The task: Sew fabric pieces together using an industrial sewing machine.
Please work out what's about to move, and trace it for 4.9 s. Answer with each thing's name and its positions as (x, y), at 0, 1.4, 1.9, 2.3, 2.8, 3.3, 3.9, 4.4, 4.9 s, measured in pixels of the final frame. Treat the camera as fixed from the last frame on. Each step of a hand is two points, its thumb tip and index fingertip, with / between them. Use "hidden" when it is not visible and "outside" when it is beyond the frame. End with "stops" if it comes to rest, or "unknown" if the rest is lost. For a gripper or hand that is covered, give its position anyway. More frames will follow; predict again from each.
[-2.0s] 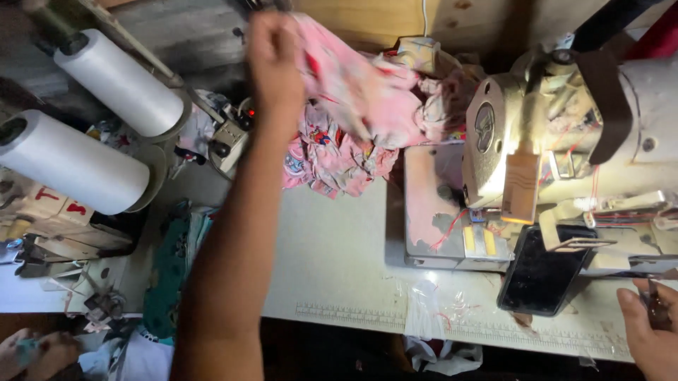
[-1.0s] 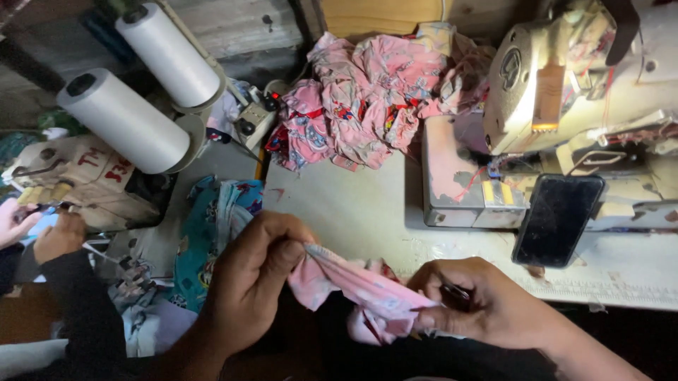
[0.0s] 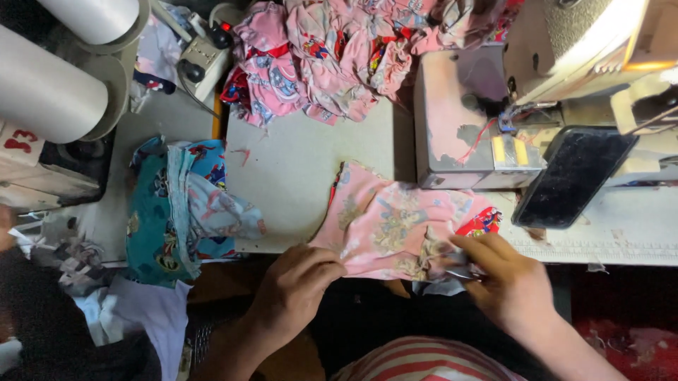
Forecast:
pink printed garment with red hem: (397, 228) (369, 244) (386, 225) (391, 217) (386, 200) (388, 201) (387, 202) (394, 198) (387, 199)
red-handled thread snips: (461, 267) (450, 321) (461, 257) (500, 267) (504, 244) (551, 292) (566, 269) (544, 258) (518, 256)
left hand: (333, 266)/(342, 272) (232, 260)/(231, 248) (378, 208)/(370, 179) (365, 169)/(373, 140) (424, 242)/(426, 240) (480, 271)/(476, 265) (499, 256)/(504, 252) (485, 247)/(508, 251) (446, 269)/(497, 242)
right hand: (469, 274)/(451, 236) (450, 305)/(429, 276) (427, 263)/(438, 268) (466, 283)/(466, 287) (468, 248)/(461, 247) (488, 289)/(485, 260) (511, 258)/(504, 275) (518, 269)/(519, 254) (495, 264)/(498, 276)

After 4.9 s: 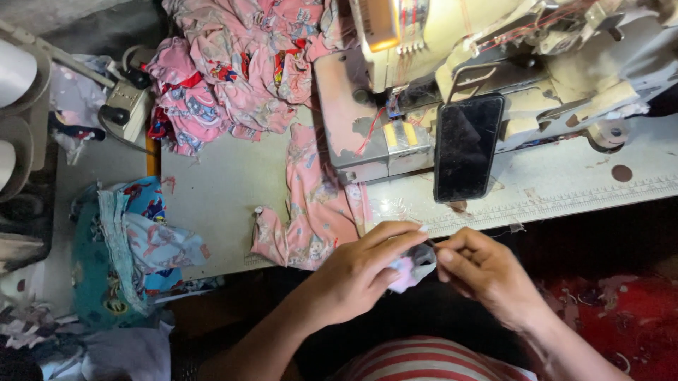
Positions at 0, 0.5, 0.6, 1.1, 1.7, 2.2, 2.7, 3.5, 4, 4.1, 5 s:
pink printed garment with red hem: (318, 217) (320, 219) (322, 219) (317, 222) (361, 267) (326, 204) (338, 226) (337, 221) (337, 221) (336, 222) (340, 215)
red-handled thread snips: (445, 249) (528, 233) (530, 233) (584, 180) stops
left hand: (386, 272)/(422, 239) (364, 280)/(393, 251) (365, 282)/(391, 253) (409, 286)/(431, 267) (263, 234)/(270, 216) (397, 256)/(379, 257) (366, 273)/(376, 275) (384, 274)/(385, 263) (390, 282)/(385, 258) (383, 274)/(385, 257) (381, 266)/(382, 254)
right hand: (441, 257)/(445, 267) (513, 240)/(524, 225) (516, 238)/(528, 221) (477, 269)/(472, 228) (491, 308)/(494, 308) (428, 267)/(423, 265) (435, 266)/(428, 280) (435, 289)/(427, 281) (417, 279)/(410, 259) (419, 280)/(416, 262) (427, 269)/(423, 253)

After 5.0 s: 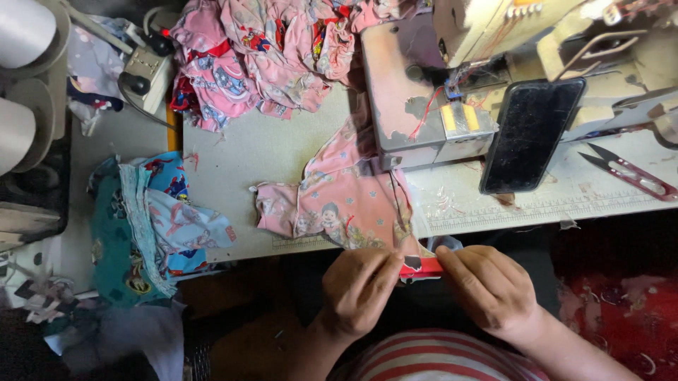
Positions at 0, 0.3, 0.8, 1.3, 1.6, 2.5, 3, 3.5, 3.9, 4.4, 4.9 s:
pink printed garment with red hem: (355, 206) (354, 195) (393, 170) (403, 166) (400, 168) (391, 163) (368, 163) (377, 169) (379, 154) (378, 156) (372, 177)
left hand: (398, 263)/(400, 251) (395, 247)/(399, 238) (404, 98)/(402, 103) (413, 101)/(411, 98) (424, 91)/(419, 83) (415, 87)/(402, 85) (408, 109)/(410, 99) (433, 124)/(429, 131) (407, 65)/(407, 76) (419, 93)/(413, 94) (429, 101)/(417, 112)
right hand: (445, 267)/(442, 250) (449, 255)/(444, 232) (433, 165)/(423, 191) (448, 177)/(439, 203) (444, 186)/(434, 207) (432, 179)/(437, 162) (435, 178)/(456, 194) (448, 153)/(431, 135) (455, 137)/(441, 141) (447, 133)/(437, 140) (443, 142)/(434, 143)

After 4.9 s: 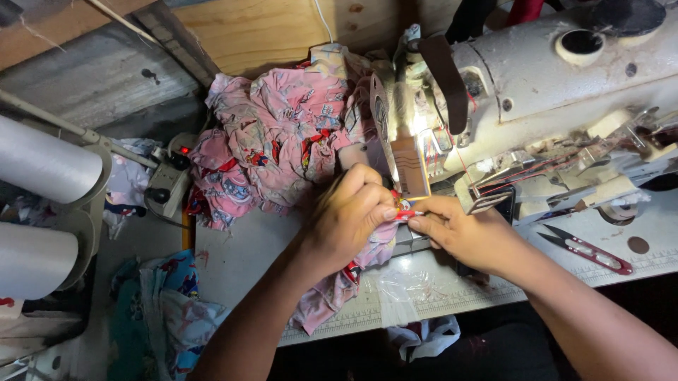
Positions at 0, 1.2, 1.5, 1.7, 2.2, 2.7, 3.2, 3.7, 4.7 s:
pink printed garment with red hem: (358, 262) (388, 257) (383, 256) (370, 240) (368, 233) (375, 237) (311, 213) (311, 215) (311, 228)
left hand: (394, 203)/(387, 209) (402, 237)/(390, 233) (395, 229)/(380, 220) (385, 206)/(373, 201) (374, 201)/(380, 196) (389, 213)/(383, 216) (411, 235)/(393, 237) (397, 250)/(387, 249) (395, 265)/(385, 261)
right hand: (420, 223)/(413, 223) (412, 280)/(408, 281) (414, 288)/(408, 290) (410, 272)/(401, 264) (418, 249)/(410, 243) (413, 245)/(408, 246) (401, 259)/(402, 262) (403, 275)/(407, 281) (407, 291)/(405, 286)

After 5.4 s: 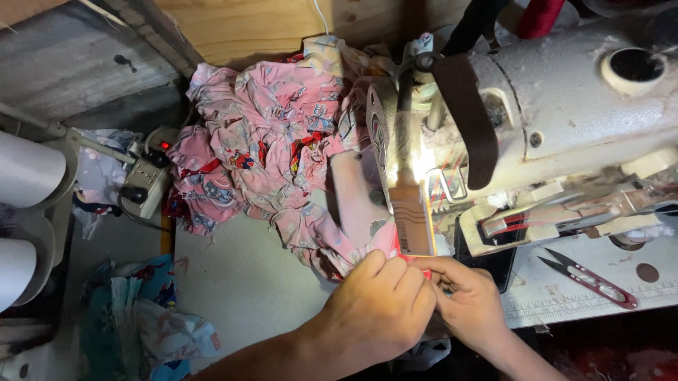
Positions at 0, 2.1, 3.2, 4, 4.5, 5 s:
pink printed garment with red hem: (344, 246) (357, 228) (339, 261) (328, 265) (326, 285) (328, 286)
red-handled thread snips: (591, 279) (591, 279) (405, 274) (418, 340) (387, 314) (417, 343)
left hand: (418, 283)/(411, 302) (374, 130)/(368, 127) (372, 297)/(371, 303) (406, 319)/(400, 301) (375, 301)/(382, 293) (389, 304)/(390, 297)
right hand: (420, 276)/(408, 267) outside (403, 273)/(419, 265) (401, 326)/(408, 306) (402, 302)/(405, 285) (396, 309)/(413, 297)

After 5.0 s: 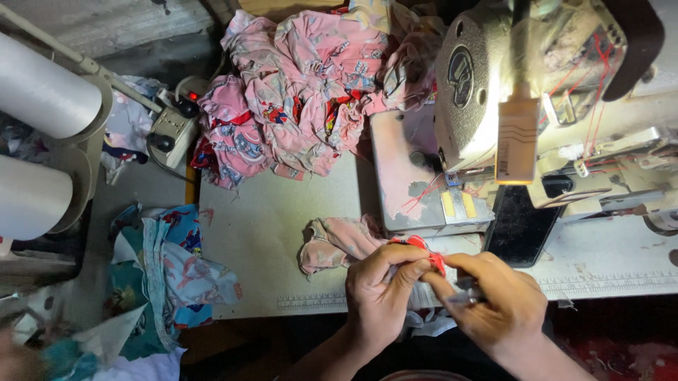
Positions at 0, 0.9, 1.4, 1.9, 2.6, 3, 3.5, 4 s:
pink printed garment with red hem: (355, 243) (348, 244) (347, 245) (358, 247) (354, 249) (377, 245) (386, 241) (397, 314)
red-handled thread snips: (466, 291) (488, 263) (474, 264) (451, 245) (481, 247) (599, 225) (628, 230) (628, 230)
left hand: (423, 261)/(424, 255) (432, 248)/(436, 246) (405, 223)/(408, 228) (412, 237)/(424, 224) (400, 248)/(412, 243) (375, 322)/(352, 330) (369, 250)/(367, 254) (346, 285)/(345, 270)
right hand: (425, 270)/(444, 259) (450, 262)/(443, 271) (448, 265)/(460, 241) (442, 250)/(447, 236) (471, 249)/(478, 237) (589, 243)/(598, 210) (405, 306)/(414, 267) outside

